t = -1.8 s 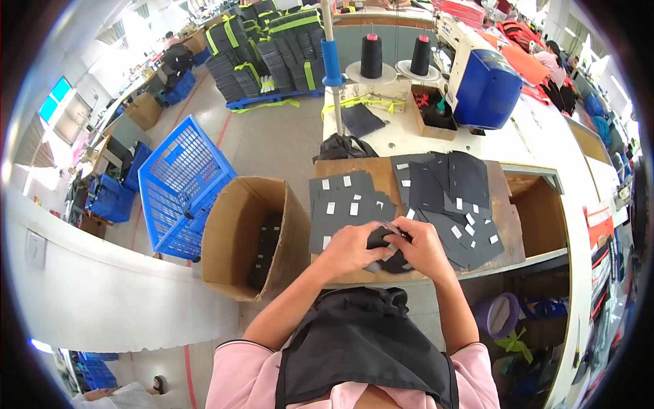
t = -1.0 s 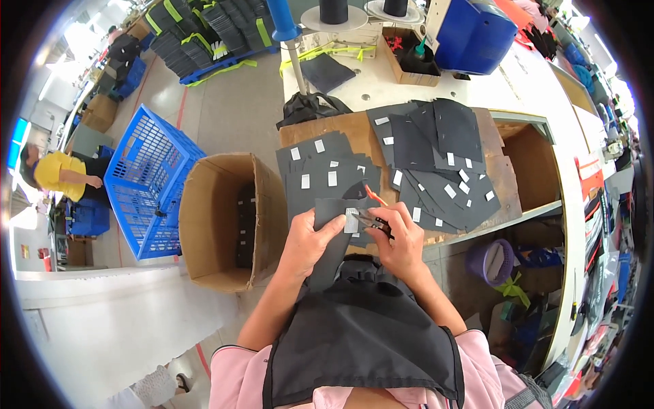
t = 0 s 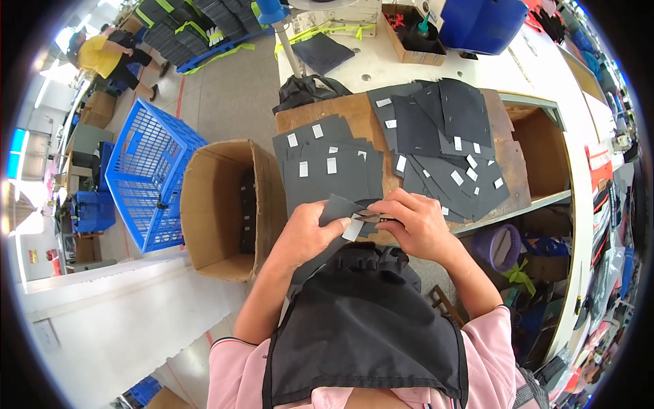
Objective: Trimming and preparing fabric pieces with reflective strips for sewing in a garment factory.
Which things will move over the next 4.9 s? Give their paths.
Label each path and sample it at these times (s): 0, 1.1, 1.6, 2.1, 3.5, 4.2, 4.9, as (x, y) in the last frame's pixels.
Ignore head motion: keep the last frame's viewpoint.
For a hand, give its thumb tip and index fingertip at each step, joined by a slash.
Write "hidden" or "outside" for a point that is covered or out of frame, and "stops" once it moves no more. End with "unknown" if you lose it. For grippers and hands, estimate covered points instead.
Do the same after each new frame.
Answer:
thread snips with orange cord: (372, 217) (380, 228) (380, 225) (379, 229) (390, 222) (389, 222) (384, 220)
dark fabric panel with reflective tabs: (333, 225) (340, 230) (341, 230) (345, 235) (344, 230) (348, 226) (352, 227)
left hand: (344, 222)/(345, 216) (348, 226)/(347, 218) (351, 227)/(347, 217) (353, 235)/(354, 229) (347, 204)/(348, 197) (350, 206)/(349, 200) (355, 211)/(353, 199)
right hand: (383, 224)/(378, 208) (392, 234)/(386, 223) (392, 233)/(384, 218) (399, 233)/(391, 225) (383, 228)/(391, 209) (377, 223)/(385, 208) (374, 223)/(381, 207)

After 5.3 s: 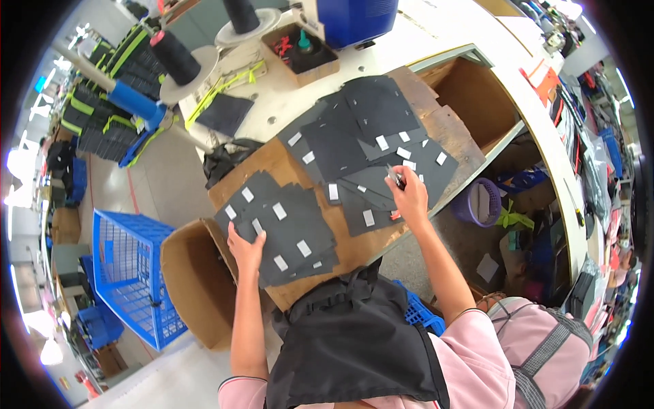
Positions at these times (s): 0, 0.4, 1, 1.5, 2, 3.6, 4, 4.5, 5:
thread snips with orange cord: (395, 179) (364, 132) (405, 146) (405, 202) (324, 235) (323, 248) (324, 251) (328, 252) (351, 231)
dark fabric panel with reflective tabs: (281, 237) (263, 239) stops
dark fabric panel with reflective tabs: (380, 106) (376, 101) (362, 163) (327, 251) (288, 276) (292, 274) (294, 274) (298, 276) (312, 277)
left hand: (263, 236)/(231, 224) (266, 235)/(234, 216) (310, 197)/(276, 173) (312, 248)/(317, 232) (288, 243)/(290, 233) (290, 245)/(292, 242) (291, 244)/(295, 240) (292, 242)/(296, 241) (317, 258)/(313, 246)
right hand: (387, 181)/(396, 172) (365, 139)/(368, 129) (390, 138)/(390, 140) (390, 199)/(390, 207) (317, 243)/(313, 221) (330, 255)/(326, 243) (332, 258)/(327, 245) (336, 255)/(329, 243) (336, 244)/(340, 237)

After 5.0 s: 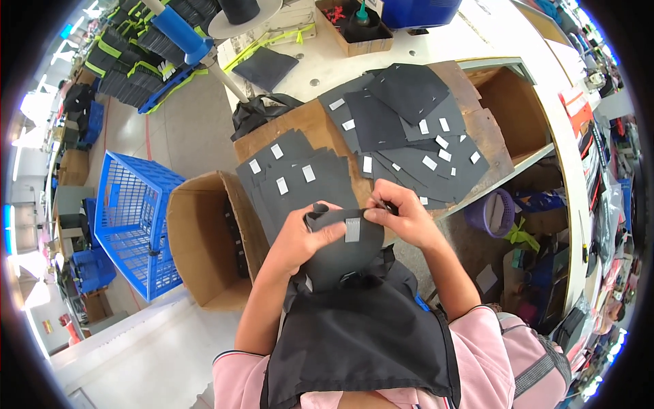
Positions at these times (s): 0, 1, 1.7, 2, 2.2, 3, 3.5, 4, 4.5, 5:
thread snips with orange cord: (384, 206) (354, 214) (376, 229) (376, 222) (383, 245) (350, 262) (353, 261) (349, 260) (406, 212) (410, 121)
dark fabric panel with reflective tabs: (344, 245) (333, 245) (333, 223) (333, 221) (329, 216) (330, 199) (325, 195) (320, 193) (295, 195) (296, 194)
left hand: (348, 227)/(343, 214) (327, 213)/(325, 206) (330, 247)/(308, 201) (333, 237)/(315, 193) (329, 230)/(306, 186) (328, 210)/(299, 170) (326, 205)/(300, 172) (325, 204)/(299, 174) (297, 204)/(253, 182) (313, 202)/(286, 169)
right hand: (367, 216)/(372, 210) (361, 222)/(357, 208) (356, 226)/(364, 226) (361, 225)/(366, 216) (379, 244)/(387, 226) (347, 268)/(345, 253) (347, 266)/(350, 254) (346, 265)/(348, 253) (393, 211)/(394, 206) (414, 125)/(414, 117)

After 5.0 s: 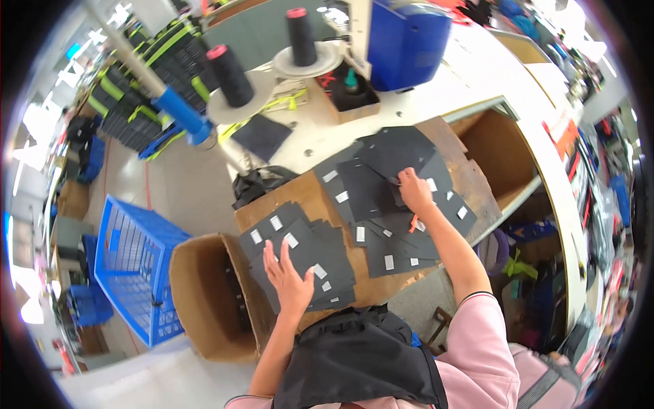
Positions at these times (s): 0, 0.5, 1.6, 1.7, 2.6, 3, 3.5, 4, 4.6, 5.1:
thread snips with orange cord: (399, 183) (429, 243) (382, 330) (387, 335) (424, 397) (422, 398) (422, 393) (426, 388) (434, 389) (432, 380)
dark fabric panel with reflective tabs: (396, 153) (350, 253) (354, 342) (357, 340) (401, 385) (413, 407) (409, 402) (420, 396) (415, 393) (403, 395)
left hand: (311, 270)/(285, 243) (309, 267)/(323, 244) (356, 325)/(358, 318) (366, 322)/(366, 318) (431, 365)/(427, 364) (434, 378)/(424, 382) (429, 371)/(415, 376) (438, 367)/(427, 372) (434, 363)/(422, 368) (416, 379)/(417, 362)
right hand: (403, 186)/(403, 179) (414, 253)/(419, 254) (377, 335)/(386, 333) (381, 338)/(388, 336) (414, 400)/(433, 397) (415, 399)/(432, 399) (416, 393)/(431, 393) (420, 389)/(435, 388) (428, 386)/(441, 384) (421, 378)/(426, 376)

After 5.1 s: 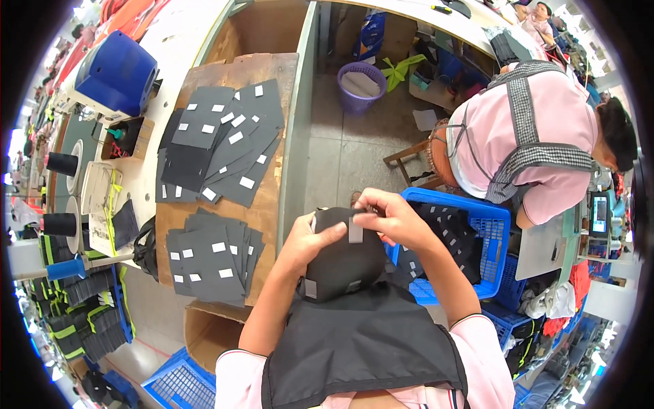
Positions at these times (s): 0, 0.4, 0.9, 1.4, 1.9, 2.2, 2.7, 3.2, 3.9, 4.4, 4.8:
thread snips with orange cord: (372, 212) (366, 220) (385, 207) (373, 215) (362, 245) (367, 247) (373, 253) (371, 250) (368, 259) (364, 234) (359, 221)
dark fabric panel with reflective tabs: (343, 256) (336, 250) (335, 245) (334, 226) (326, 205) (322, 200) (321, 202) (321, 203) (320, 204) (315, 194) (320, 192)
left hand: (348, 228)/(343, 215) (339, 220)/(339, 215) (332, 218)/(332, 211) (328, 238)/(325, 214) (323, 227)/(314, 200) (319, 227)/(309, 197) (319, 228)/(309, 197) unknown
right hand: (357, 222)/(361, 215) (367, 228)/(369, 212) (372, 210)/(377, 193) (350, 225)/(347, 212) (367, 251)/(363, 235) (364, 253)/(364, 236) (362, 260)/(364, 247) (366, 257)/(367, 243) (362, 270)/(359, 249) (354, 235)/(352, 241) (347, 228)/(346, 229)

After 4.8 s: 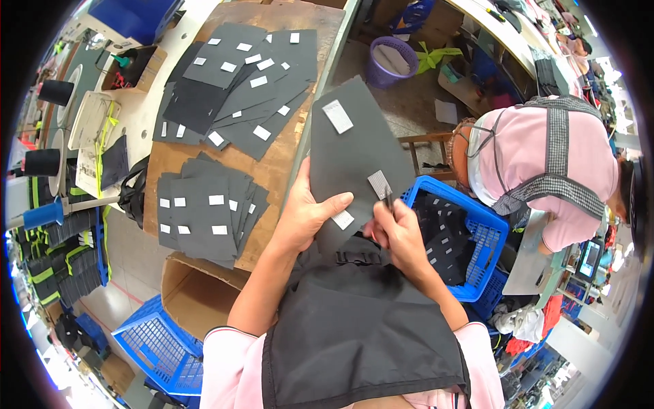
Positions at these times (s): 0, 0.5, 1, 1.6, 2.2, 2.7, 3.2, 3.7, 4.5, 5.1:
thread snips with orange cord: (388, 202) (370, 235) (371, 231) (372, 236) (375, 235) (371, 231) (368, 228) (366, 227) (293, 133) (236, 85)
dark fabric panel with reflective tabs: (355, 162) (363, 159) (364, 161) (358, 158) (357, 159) (347, 156) (333, 152) (330, 152) (206, 213) (206, 213)
left hand: (353, 196)/(334, 157) (358, 196)/(332, 146) (360, 195)/(335, 147) (354, 192)/(328, 148) (350, 193)/(325, 146) (345, 188)/(319, 146) (341, 181)/(309, 149) (337, 181)/(307, 150) (218, 227)/(174, 233) (204, 122)/(168, 130)
right hand: (374, 208)/(372, 208) (371, 240)/(373, 226) (366, 238)/(371, 224) (369, 243)/(375, 228) (376, 240)/(379, 227) (368, 235)/(374, 223) (362, 232)/(369, 216) (363, 231)/(368, 220) (282, 134)/(283, 140) (246, 86)/(245, 77)

